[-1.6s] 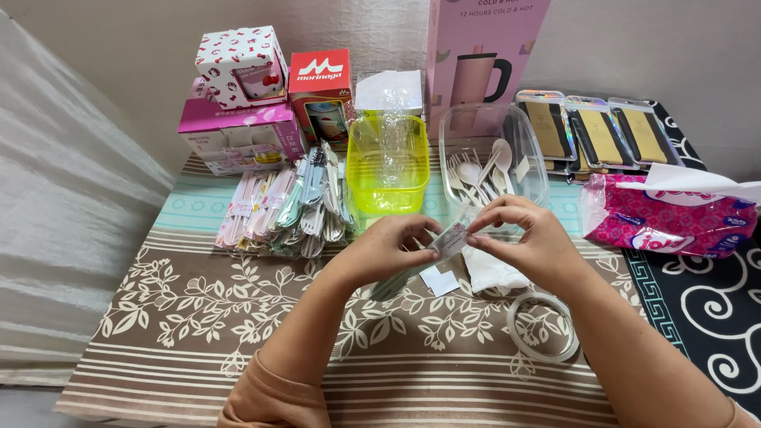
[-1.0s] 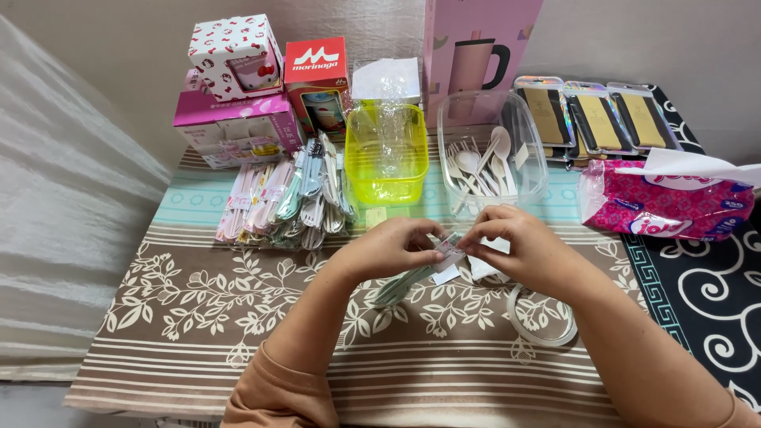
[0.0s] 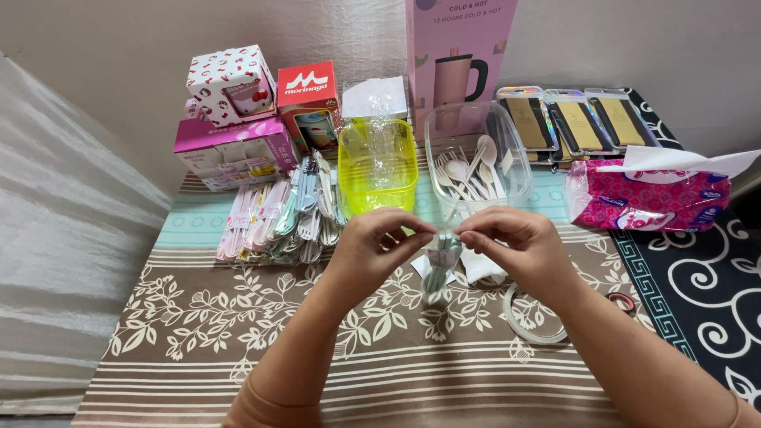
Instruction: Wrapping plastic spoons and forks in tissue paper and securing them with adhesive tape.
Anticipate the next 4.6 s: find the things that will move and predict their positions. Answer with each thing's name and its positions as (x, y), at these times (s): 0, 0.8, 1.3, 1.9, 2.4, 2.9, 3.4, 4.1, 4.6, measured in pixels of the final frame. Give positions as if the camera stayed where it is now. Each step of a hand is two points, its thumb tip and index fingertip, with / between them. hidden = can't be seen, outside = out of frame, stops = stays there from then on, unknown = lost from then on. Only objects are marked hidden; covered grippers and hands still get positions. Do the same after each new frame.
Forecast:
mint green cutlery set in clear plastic sleeve: (440, 264) (465, 317) (459, 316) (461, 305) stops
roll of clear adhesive tape: (536, 313) (536, 313) (536, 313) (509, 278) (460, 232) (461, 220) (472, 187) (456, 204) (450, 202)
left hand: (433, 239)/(434, 229) (466, 387)/(460, 372) (452, 377)/(448, 376) (460, 280)/(465, 227) (444, 244)/(445, 227) (463, 223)/(457, 229) (471, 208)/(465, 210) (486, 241)/(471, 156) (481, 234)/(454, 143)
right hand: (464, 235)/(457, 234) (486, 370)/(486, 362) (475, 380)/(476, 376) (541, 307)/(531, 308) (506, 239)/(484, 245) (496, 220)/(479, 231) (530, 166)/(517, 149) (475, 228)/(475, 179) (468, 234)/(483, 198)

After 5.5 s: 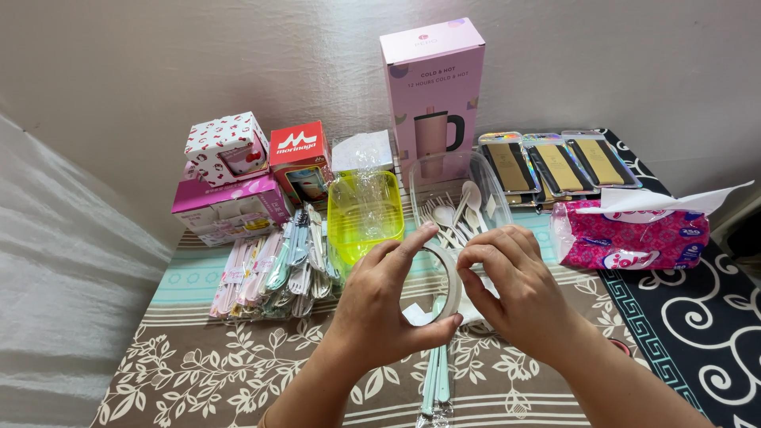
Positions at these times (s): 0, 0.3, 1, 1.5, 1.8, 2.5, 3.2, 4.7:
left hand: (455, 320)/(434, 229) (452, 322)/(430, 230) (457, 329)/(435, 232) (453, 326)/(430, 232) (453, 326)/(434, 235) (449, 322)/(434, 237) (459, 325)/(443, 244) (449, 302)/(432, 235)

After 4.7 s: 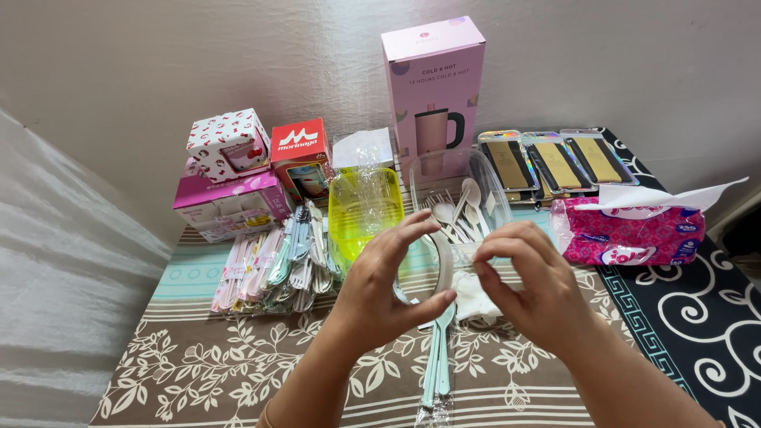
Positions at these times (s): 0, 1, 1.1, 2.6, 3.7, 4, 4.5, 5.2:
roll of clear adhesive tape: (424, 269) (428, 255) (426, 257) (455, 325) (508, 392) (509, 395) (505, 397) (540, 368)
scissors with black and red handles: hidden (602, 345) (602, 345) (579, 344) (560, 378) (552, 377) (548, 379) (572, 353)
left hand: (453, 295)/(437, 228) (416, 244)/(414, 232) (413, 238)/(411, 233) (445, 286)/(439, 283) (507, 348)/(502, 346) (510, 352)/(504, 348) (510, 352)/(503, 349) (483, 316)/(481, 313)
right hand: (478, 266)/(479, 258) (429, 295)/(428, 293) (427, 297)/(427, 296) (590, 364)/(606, 340) (596, 411)/(599, 382) (583, 403)/(589, 376) (580, 403)/(590, 381) (595, 387)/(606, 355)

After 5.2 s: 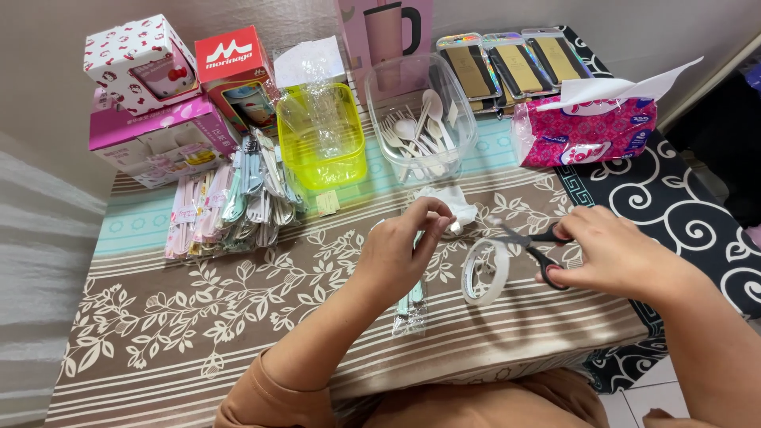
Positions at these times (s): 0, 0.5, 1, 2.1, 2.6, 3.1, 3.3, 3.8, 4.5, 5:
mint green cutlery set in clear plastic sleeve: (411, 300) (411, 300) (411, 300) (405, 219) (375, 177) (406, 181) (400, 200) (403, 192) (412, 185) (409, 185)
scissors with black and red handles: (531, 246) (553, 232) (589, 213) stops
left hand: (446, 222)/(444, 220) (453, 233)/(469, 210) (410, 206)/(416, 169) (368, 167)/(373, 175) (382, 150)/(381, 136) (396, 164)/(395, 161) (394, 162)/(393, 162) (396, 156)/(399, 158) (409, 170)/(405, 137) (401, 155)/(400, 145)
right hand: (551, 276)/(561, 248) (544, 223)/(544, 213) (478, 215)/(480, 213) (413, 215)/(426, 143) (420, 147)/(443, 61) (423, 158)/(421, 95) (421, 161)/(418, 104) (422, 164)/(416, 106) (436, 137)/(458, 63) (420, 155)/(426, 83)

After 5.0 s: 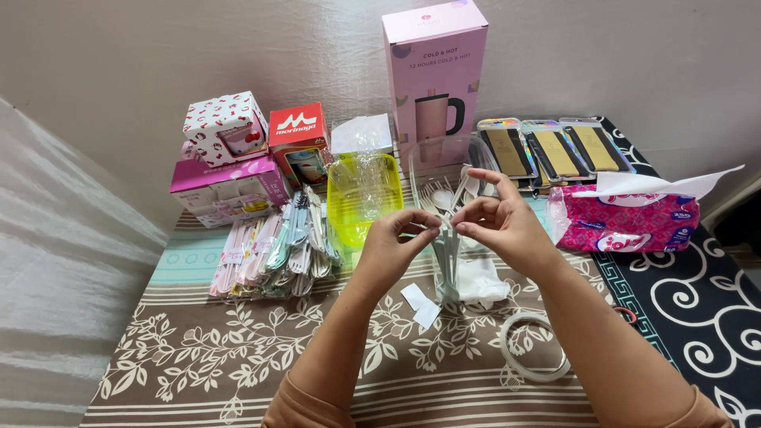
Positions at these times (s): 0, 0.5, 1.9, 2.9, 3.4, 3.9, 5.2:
mint green cutlery set in clear plastic sleeve: (447, 262) (445, 261) (444, 256) (437, 250) (444, 243) (446, 232) (438, 242)
left hand: (441, 230)/(441, 221) (430, 228)/(434, 220) (438, 232)/(436, 222) (425, 223)/(422, 216) (438, 229)/(432, 216) (447, 232)/(448, 218) (418, 213)/(416, 200)
right hand: (458, 232)/(468, 170) (458, 227)/(469, 163) (459, 220)/(481, 162) (487, 202)/(478, 194) (458, 220)/(449, 225) (453, 215)/(455, 228) (473, 234)/(480, 199)

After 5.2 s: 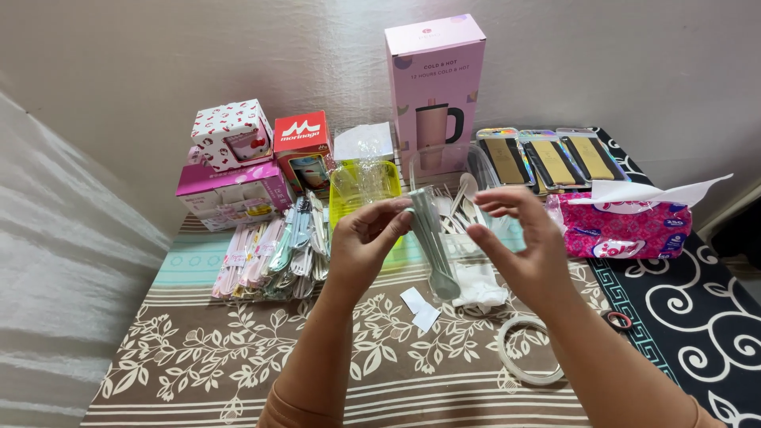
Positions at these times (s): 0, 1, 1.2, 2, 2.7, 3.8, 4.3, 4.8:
mint green cutlery set in clear plastic sleeve: (433, 244) (399, 229) (408, 234) (410, 241) (395, 316) (356, 309) (385, 320) (395, 305)
left hand: (413, 216)/(412, 203) (384, 209)/(381, 193) (388, 213)/(388, 195) (373, 205)/(366, 169) (383, 294)/(378, 280) (348, 276)/(348, 272) (376, 295)/(373, 278) (392, 306)/(393, 288)

